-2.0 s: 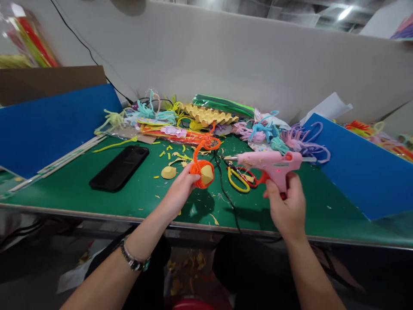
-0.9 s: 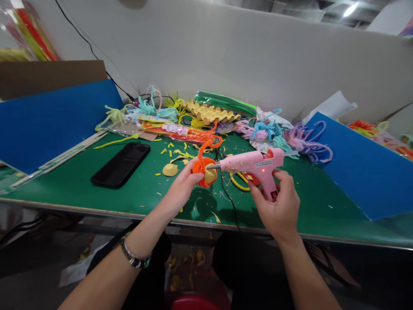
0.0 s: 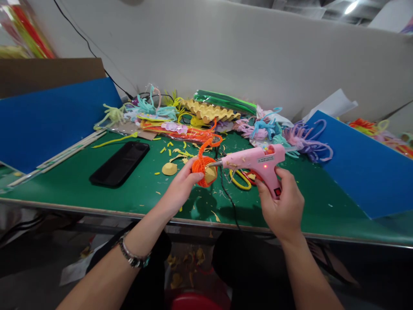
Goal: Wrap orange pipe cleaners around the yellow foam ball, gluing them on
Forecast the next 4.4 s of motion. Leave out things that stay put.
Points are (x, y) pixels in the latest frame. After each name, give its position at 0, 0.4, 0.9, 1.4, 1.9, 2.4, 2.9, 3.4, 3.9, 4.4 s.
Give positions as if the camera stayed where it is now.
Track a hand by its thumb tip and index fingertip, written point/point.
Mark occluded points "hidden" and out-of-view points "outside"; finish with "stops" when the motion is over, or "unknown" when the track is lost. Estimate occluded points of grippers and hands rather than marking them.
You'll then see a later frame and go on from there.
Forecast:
left hand: (204, 173)/(209, 160) (204, 174)/(209, 161) (206, 176)/(208, 161) (206, 177)/(208, 161) (205, 176)/(207, 161) (204, 175)/(205, 161) (203, 173)/(206, 152) (200, 170)/(202, 161) (198, 169)/(199, 162) (196, 166)/(201, 151)

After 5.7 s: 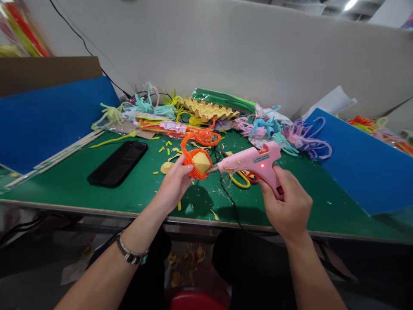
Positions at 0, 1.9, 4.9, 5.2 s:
yellow foam ball wrapped in orange pipe cleaner: (199, 164) (204, 176) (205, 185) (206, 187)
pink hot glue gun: (258, 163) (288, 165) stops
left hand: (197, 166)/(200, 152) (201, 173)/(203, 165) (203, 178)/(212, 173) (205, 182)/(215, 178)
right hand: (260, 179)/(264, 169) (287, 179)/(293, 173) (236, 159)/(221, 152) (221, 171)/(211, 171)

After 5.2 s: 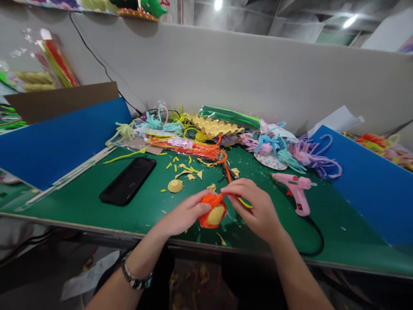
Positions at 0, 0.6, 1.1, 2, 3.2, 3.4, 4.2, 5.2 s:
left hand: (212, 206)/(221, 200) (212, 208)/(215, 196) (210, 207)/(217, 194) (209, 209)/(219, 199) (218, 195)/(226, 200) (221, 202)/(226, 202) (213, 206)/(216, 197) (213, 198)/(213, 192)
right hand: (227, 196)/(218, 195) (230, 198)/(219, 197) (227, 199)/(215, 200) (229, 202)/(220, 200) (231, 205)/(218, 207) (229, 206)/(217, 206) (232, 202)/(222, 207) (234, 203)/(225, 202)

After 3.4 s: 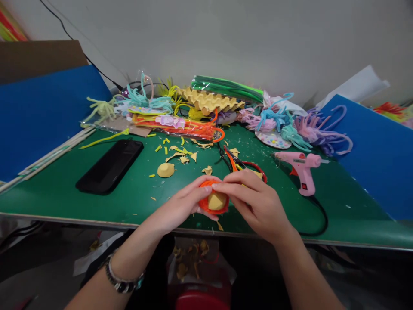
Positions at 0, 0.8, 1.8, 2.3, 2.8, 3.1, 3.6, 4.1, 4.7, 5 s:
yellow foam ball wrapped in orange pipe cleaner: (215, 198) (211, 195) (205, 192) (200, 190) (197, 191) (198, 191) (209, 193) (216, 211) (216, 206) (212, 196)
left hand: (218, 187)/(224, 186) (209, 191)/(212, 181) (207, 183)/(208, 176) (192, 157)/(209, 174) (184, 153)/(207, 181) (186, 155)/(209, 178) (203, 178)/(217, 173) (215, 183)/(236, 200) (213, 193)/(225, 188) (210, 186)/(220, 180)
right hand: (228, 191)/(212, 191) (231, 187)/(219, 192) (233, 188)/(223, 188) (227, 193)/(216, 192) (224, 195)/(214, 195) (225, 192)/(216, 192) (235, 186)/(226, 187) (235, 184)/(224, 188) (235, 190)/(223, 190) (235, 190)/(219, 191)

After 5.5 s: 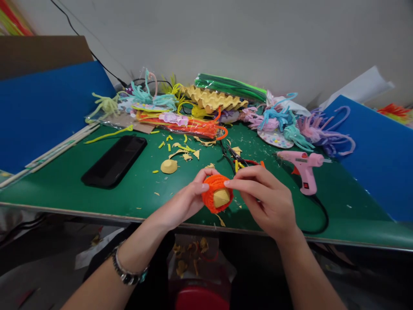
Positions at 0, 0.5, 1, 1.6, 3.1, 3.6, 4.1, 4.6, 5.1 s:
yellow foam ball wrapped in orange pipe cleaner: (217, 195) (218, 196) (220, 195) (223, 205) (217, 192) (213, 191) (220, 201) (221, 200) (217, 194)
left hand: (216, 185)/(218, 179) (216, 191)/(221, 178) (218, 182)/(228, 176) (226, 186)/(237, 190) (215, 174)/(225, 177) (207, 165)/(221, 171) (219, 196)/(225, 188) (215, 196)/(225, 186) (211, 188)/(219, 178)
right hand: (240, 186)/(222, 189) (236, 185)/(226, 184) (239, 184)/(225, 187) (237, 185)/(224, 187) (233, 182)/(223, 185) (233, 181)/(226, 185) (231, 188)/(222, 190) (232, 186)/(225, 186) (235, 185)/(222, 188)

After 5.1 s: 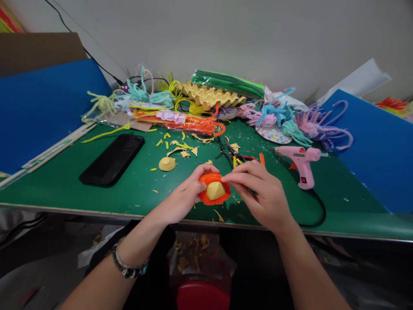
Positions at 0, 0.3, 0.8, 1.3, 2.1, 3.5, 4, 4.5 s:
yellow foam ball wrapped in orange pipe cleaner: (214, 189) (217, 193) (220, 194) (218, 197) (219, 202) (216, 208) (213, 212) (212, 205)
left hand: (209, 184)/(216, 174) (211, 185)/(219, 175) (221, 213)/(225, 176) (217, 214)/(224, 180) (225, 222)/(233, 172) (216, 201)/(227, 198) (213, 205)/(224, 204) (210, 200)/(224, 194)
right hand: (231, 180)/(219, 183) (232, 178)/(220, 182) (232, 178)/(224, 181) (232, 179)/(222, 184) (233, 184)/(226, 187) (237, 180)/(230, 186) (232, 189)/(224, 194) (238, 186)/(230, 195)

